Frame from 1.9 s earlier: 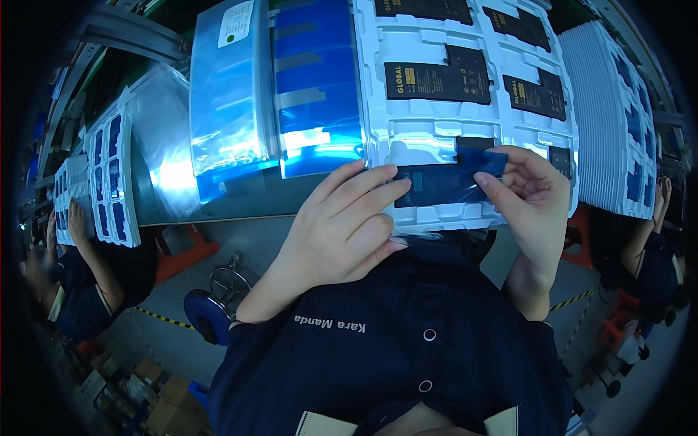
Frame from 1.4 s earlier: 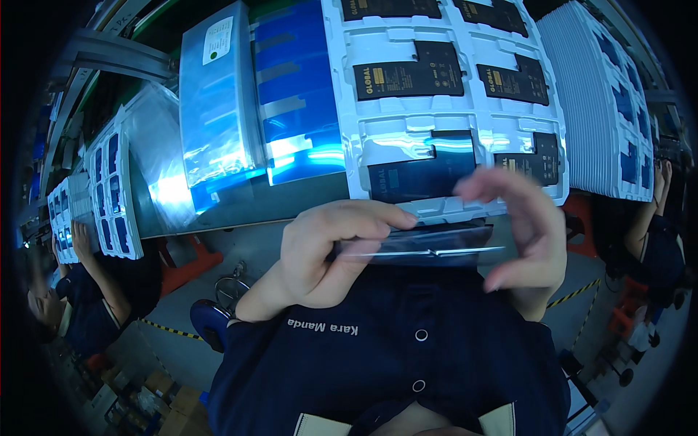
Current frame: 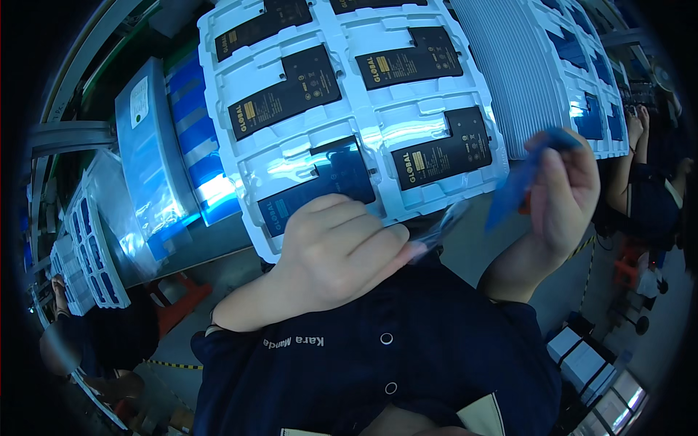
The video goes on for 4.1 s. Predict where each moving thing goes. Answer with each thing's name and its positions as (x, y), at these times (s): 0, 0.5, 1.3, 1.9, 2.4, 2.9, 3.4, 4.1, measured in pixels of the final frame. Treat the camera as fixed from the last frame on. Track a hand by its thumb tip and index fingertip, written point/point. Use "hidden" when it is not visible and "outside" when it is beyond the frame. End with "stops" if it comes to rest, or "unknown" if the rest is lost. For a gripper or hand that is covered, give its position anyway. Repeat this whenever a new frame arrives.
clear backing sheet with blue films: (434, 231) (430, 223) (431, 221) (368, 217) (286, 217) (264, 221) (272, 202) (277, 215)
blue protective film: (526, 180) (443, 155) (440, 159) stops
blue protective film: hidden hidden hidden hidden hidden (260, 195) (300, 90) (282, 102)
left hand: (407, 248)/(390, 236) (395, 237)/(395, 221) (390, 229)/(391, 217) (220, 272)/(341, 187) (271, 234)/(236, 176) (251, 217)/(236, 228) (263, 198)/(229, 180) (276, 202)/(237, 178)
right hand: (540, 159)/(541, 133) (477, 149)/(478, 119) (467, 155)/(472, 119) (422, 226)/(416, 201) (356, 280)/(348, 153) (315, 163)/(304, 140) (324, 72)/(326, 47) (325, 82)/(326, 50)

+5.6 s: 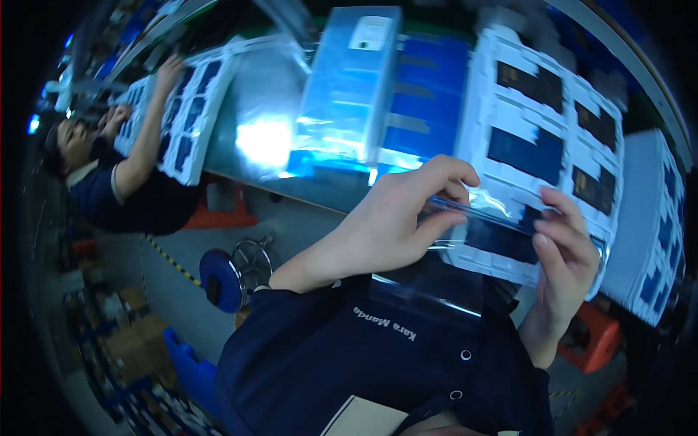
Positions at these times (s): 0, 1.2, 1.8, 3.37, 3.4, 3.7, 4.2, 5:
clear backing sheet with blue films: (425, 104) (425, 104) (425, 104) (425, 104) (425, 104) (421, 110) (431, 126) (502, 190)
blue protective film: hidden (609, 174) (597, 188) (588, 186) stops
left hand: (453, 214)/(464, 186) (530, 194)/(547, 129) (550, 224)/(568, 151) (479, 138)/(474, 109) (453, 135)/(445, 103) (434, 166)/(422, 129) (437, 177)/(420, 158) (497, 144)/(477, 140)
right hand: (534, 242)/(537, 223) (628, 207)/(632, 194) (610, 207)/(617, 194) (607, 214)/(629, 191) (606, 218)/(626, 196) (604, 221)/(616, 205) (559, 249)/(572, 226) (569, 183)/(564, 172)

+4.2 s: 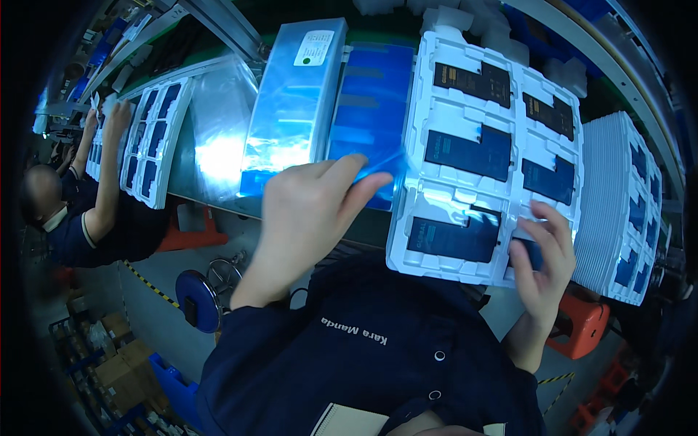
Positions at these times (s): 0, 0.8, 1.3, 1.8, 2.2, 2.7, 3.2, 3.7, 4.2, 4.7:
clear backing sheet with blue films: (369, 136) (445, 179) (393, 146) (398, 130) (403, 123) (404, 123) (406, 126) (416, 132) (466, 159) (442, 176)
blue protective film: hidden (472, 145) (494, 77) (479, 89) (477, 92) (474, 86) stops
left hand: (375, 186)/(357, 169) (429, 148)/(409, 146) (428, 103)/(423, 95) (425, 117)/(430, 106) (421, 117)/(425, 104) (422, 115)/(421, 103) (421, 105)/(420, 100) (379, 15)/(419, 65) (446, 114)/(446, 99) (451, 134)/(434, 139)
right hand: (514, 245)/(526, 220) (511, 179)/(507, 168) (523, 86)/(523, 79) (508, 90)/(510, 81) (507, 92)/(509, 82) (505, 92)/(508, 84) (502, 94)/(515, 69) (495, 137)/(488, 111) (510, 149)/(500, 135) (518, 141)/(511, 131)

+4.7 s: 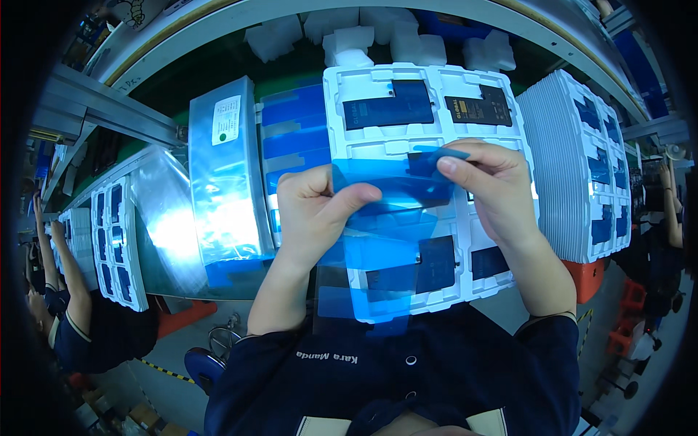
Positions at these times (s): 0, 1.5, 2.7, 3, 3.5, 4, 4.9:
white plastic tray of batteries: (458, 183) (458, 183) (458, 183) (456, 184) (465, 182) (470, 186) (620, 198)
clear backing sheet with blue films: (371, 251) (389, 232) (385, 246) (386, 248) (387, 239) (376, 229) (325, 203)
blue protective film: (412, 277) (412, 277) (412, 277) (412, 277) (418, 282) (418, 279) (585, 272)
blue protective film: (490, 262) (490, 262) (490, 262) (490, 262) (520, 262) (524, 266) (614, 274)
blue protective film: (402, 192) (402, 192) (402, 192) (402, 192) (410, 193) (407, 188) (597, 209)
blue protective film: (478, 177) (478, 177) (478, 177) (478, 177) (510, 185) (521, 189) (626, 224)
blue protective film: (388, 110) (388, 110) (388, 110) (388, 110) (394, 109) (393, 103) (598, 150)
blue protective film: (398, 174) (481, 108) (478, 109) (478, 109) (487, 104) (495, 110) (623, 177)
left hand: (376, 186)/(361, 193) (350, 170)/(343, 165) (352, 164)/(348, 163) (357, 162)/(352, 163) (347, 144)/(350, 147) (321, 135)/(330, 136) (276, 126)/(298, 128)
right hand: (448, 167)/(439, 157) (507, 108)/(507, 96) (518, 137)/(533, 104) (532, 245)/(534, 225) (568, 259)/(566, 246) (484, 293)/(496, 247) (612, 281)/(610, 261)

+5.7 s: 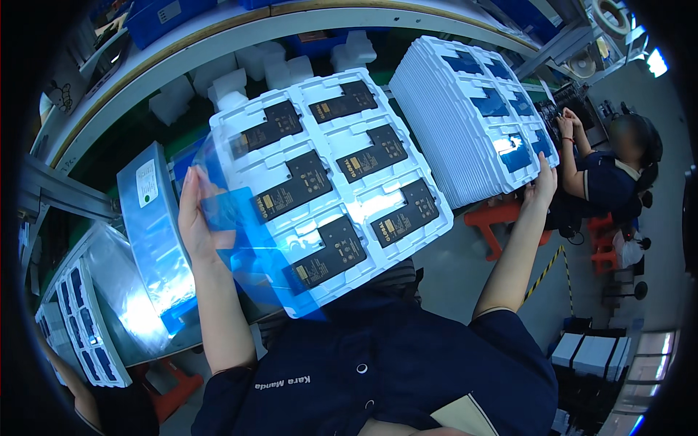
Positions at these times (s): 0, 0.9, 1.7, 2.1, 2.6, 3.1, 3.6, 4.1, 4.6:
clear backing sheet with blue films: (251, 234) (274, 242) (301, 296) (321, 327) (340, 310) (339, 316) (338, 317) (339, 319) (375, 280)
blue protective film: hidden hidden hidden (333, 319) (353, 238) (332, 257) (326, 259) (327, 251) (327, 251)
left hand: (191, 173)/(202, 171) (207, 182)/(218, 181) (296, 306)/(282, 289) (326, 339)/(301, 333) (311, 318)/(294, 313) (309, 322)/(299, 312) (308, 320)/(295, 315) (301, 321)/(304, 301) (351, 290)/(347, 252)
right hand: (540, 154)/(545, 152) (544, 156)/(558, 159) (360, 268)/(333, 246) (359, 313)/(348, 298) (374, 231)/(369, 207) (356, 245)/(351, 218) (355, 246)/(350, 221) (384, 307)/(361, 252) (426, 263)/(411, 243)

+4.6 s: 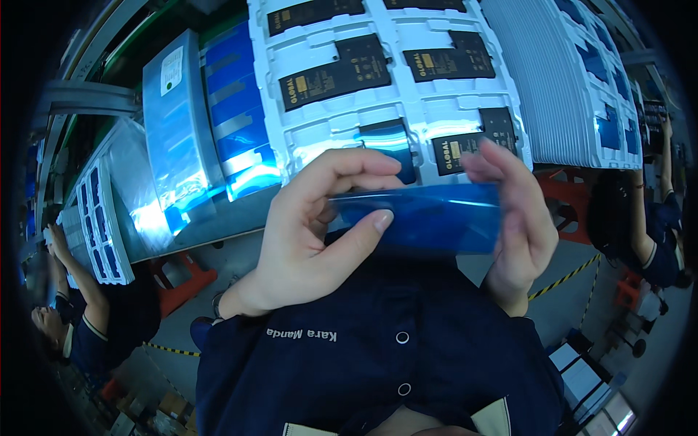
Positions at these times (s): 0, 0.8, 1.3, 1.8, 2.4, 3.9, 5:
clear backing sheet with blue films: (420, 218) (442, 219) (455, 211) (453, 209) (452, 212) (144, 179) hidden
blue protective film: hidden (489, 209) (477, 151) (475, 152) (475, 150) hidden (452, 153)
blue protective film: hidden hidden hidden hidden hidden (359, 131) (354, 81)
left hand: (383, 223)/(392, 168) (438, 242)/(409, 219) (423, 218)/(425, 205) (424, 217)/(429, 204) (417, 215)/(423, 204) (141, 171)/(138, 171) (320, 147)/(283, 101)
right hand: (494, 218)/(485, 183) (537, 193)/(543, 175) (514, 145)/(520, 116) (511, 147)/(516, 121) (510, 146)/(513, 121) (430, 144)/(417, 120) (392, 64)/(394, 48)

